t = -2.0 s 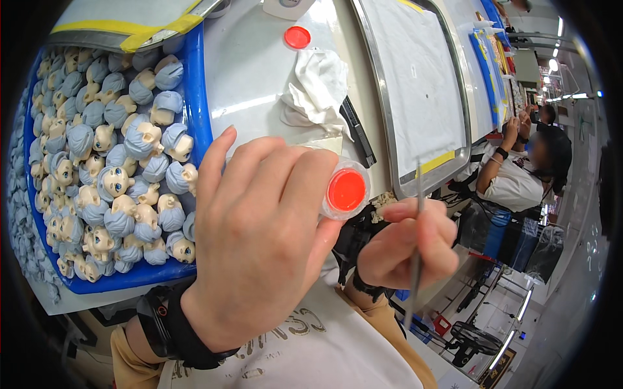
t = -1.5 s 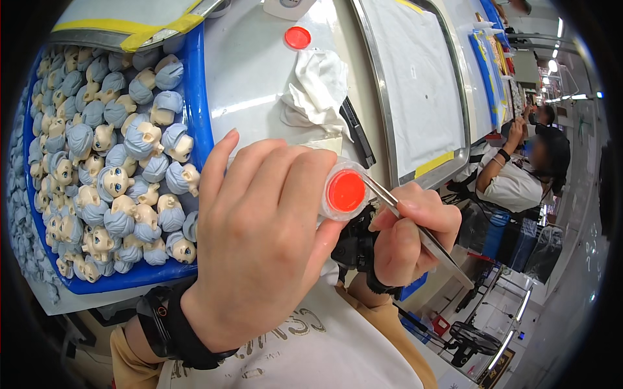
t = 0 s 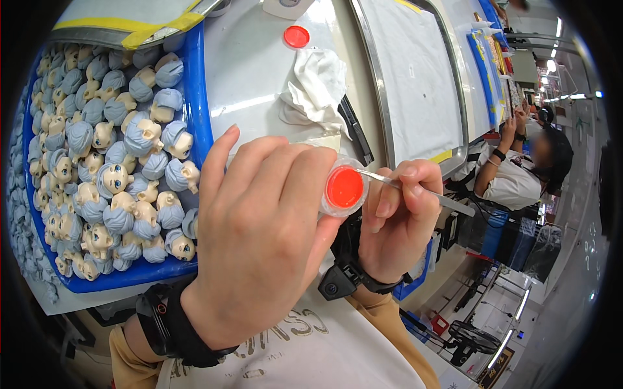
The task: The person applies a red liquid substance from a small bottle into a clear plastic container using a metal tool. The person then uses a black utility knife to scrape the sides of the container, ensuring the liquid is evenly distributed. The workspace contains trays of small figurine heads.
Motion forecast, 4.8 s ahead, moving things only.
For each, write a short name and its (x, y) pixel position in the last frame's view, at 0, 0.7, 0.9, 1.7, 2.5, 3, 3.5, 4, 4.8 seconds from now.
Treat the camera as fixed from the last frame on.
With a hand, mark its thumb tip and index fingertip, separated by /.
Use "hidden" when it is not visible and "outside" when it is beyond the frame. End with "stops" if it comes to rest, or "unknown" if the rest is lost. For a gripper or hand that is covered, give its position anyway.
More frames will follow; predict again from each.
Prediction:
metal tweezers: (417, 191) (421, 197) (425, 209) (408, 204) (408, 199) (406, 198) stops
right hand: (416, 183)/(403, 173) (415, 188)/(410, 179) (418, 204)/(416, 185) (400, 238)/(394, 194) (399, 208)/(419, 195) (395, 202)/(413, 191) (395, 204)/(410, 191) (397, 209)/(410, 194) (412, 185)/(410, 197)

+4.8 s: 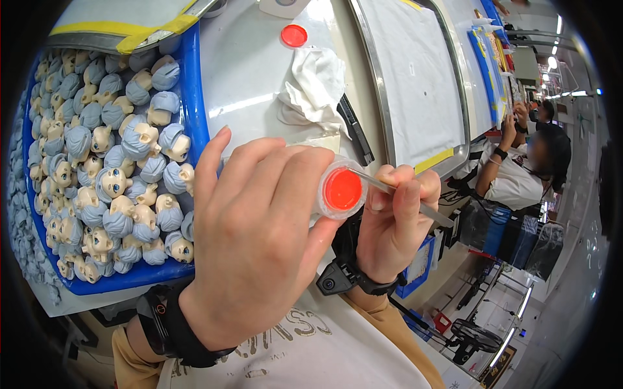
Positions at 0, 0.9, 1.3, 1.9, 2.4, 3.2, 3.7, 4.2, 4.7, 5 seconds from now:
metal tweezers: (403, 196) (406, 211) (410, 212) (377, 248) stops
right hand: (411, 185)/(410, 197) (403, 211)/(415, 204) (406, 209)/(417, 203) (332, 240)/(380, 247) (336, 225)/(382, 234) (339, 224)/(384, 231) (341, 220)/(383, 229) (347, 215)/(384, 225) stops

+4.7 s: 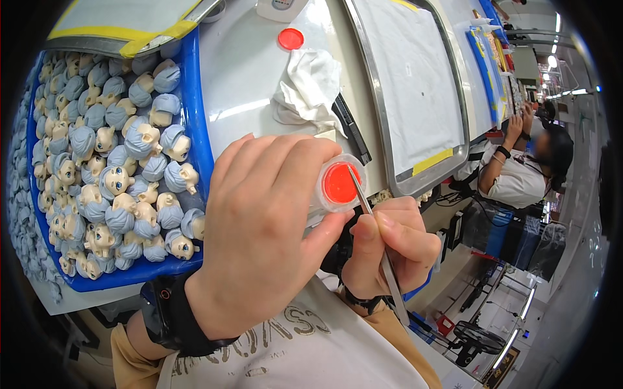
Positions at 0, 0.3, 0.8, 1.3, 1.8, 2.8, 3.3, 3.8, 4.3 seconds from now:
right hand: (343, 211)/(381, 222) (343, 211)/(382, 223) (344, 210)/(383, 221) (347, 210)/(388, 214) (353, 208)/(388, 208) (354, 211)/(389, 212) (352, 214)/(388, 212) (373, 224)/(392, 211) (366, 224)/(385, 215)

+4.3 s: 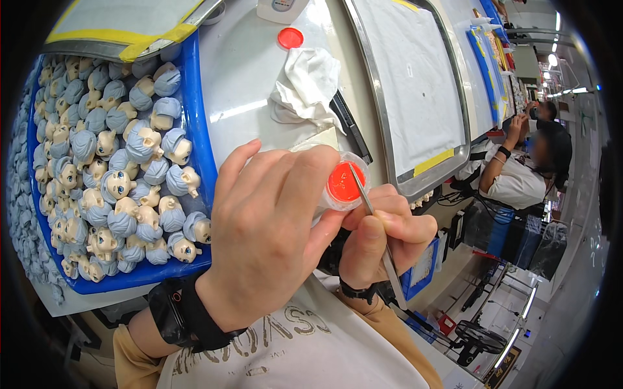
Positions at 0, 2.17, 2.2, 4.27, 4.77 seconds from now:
clear plastic bottle with red stopper: (341, 183) (342, 187) (342, 186) (331, 188) (323, 188)
metal tweezers: (380, 233) (370, 245) (369, 245) (423, 219) (391, 249)
left hand: (324, 207)/(332, 163) (316, 215)/(329, 163) (316, 215)/(329, 163) (317, 213)/(324, 166) (315, 210)/(317, 169)
right hand: (367, 226)/(386, 217) (346, 257)/(358, 224) (344, 256)/(357, 224) (406, 216)/(407, 198) (372, 227)/(389, 221)

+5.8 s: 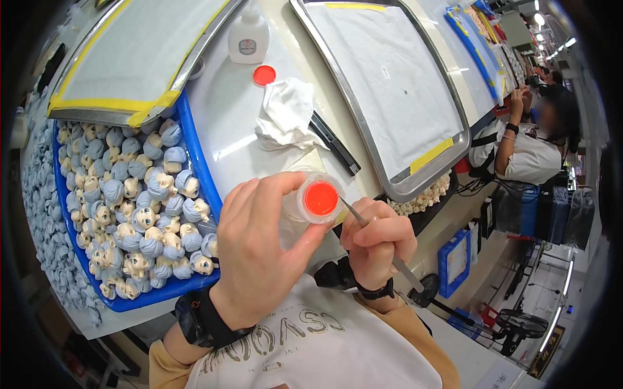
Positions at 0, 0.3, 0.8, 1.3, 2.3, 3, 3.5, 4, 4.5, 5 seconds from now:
metal tweezers: (382, 244) (385, 232) (390, 248) (398, 240) (398, 221) (397, 232) (399, 232) (396, 240) (388, 249) (384, 249)
right hand: (364, 229)/(358, 237) (375, 221)/(374, 227) (373, 228)/(379, 217) (377, 218)/(364, 217) (384, 208)/(377, 204) (377, 216)/(368, 212) (383, 214)/(372, 210) (369, 223)/(364, 213) (357, 231)/(357, 223) (354, 231)/(348, 220)

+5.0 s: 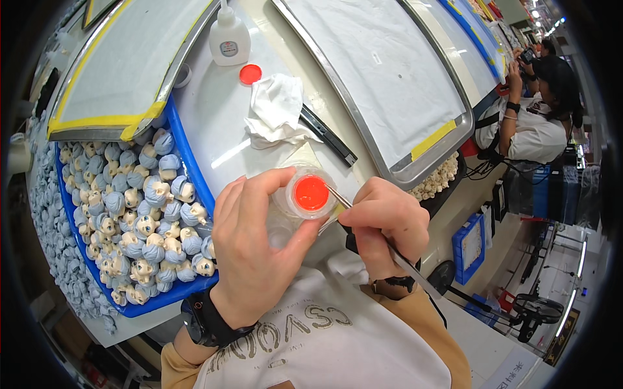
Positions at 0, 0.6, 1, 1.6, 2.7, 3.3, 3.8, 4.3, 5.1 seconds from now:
metal tweezers: (384, 241) (378, 244) (383, 238) (396, 226) (385, 226) (384, 217) (388, 206) (388, 204) (394, 213)
left hand: (299, 217)/(287, 179) (300, 216)/(288, 178) (303, 216)/(289, 177) (307, 214)/(290, 179) (315, 213)/(291, 179) (307, 214)/(293, 180) (308, 212)/(292, 180) unknown
right hand: (353, 224)/(342, 214) (354, 225)/(339, 214) (354, 227)/(342, 221) (371, 214)/(358, 210) (357, 217)/(343, 210) (367, 201)/(358, 224) (370, 197)/(369, 212) (372, 193)/(372, 205) (374, 201)/(364, 205)

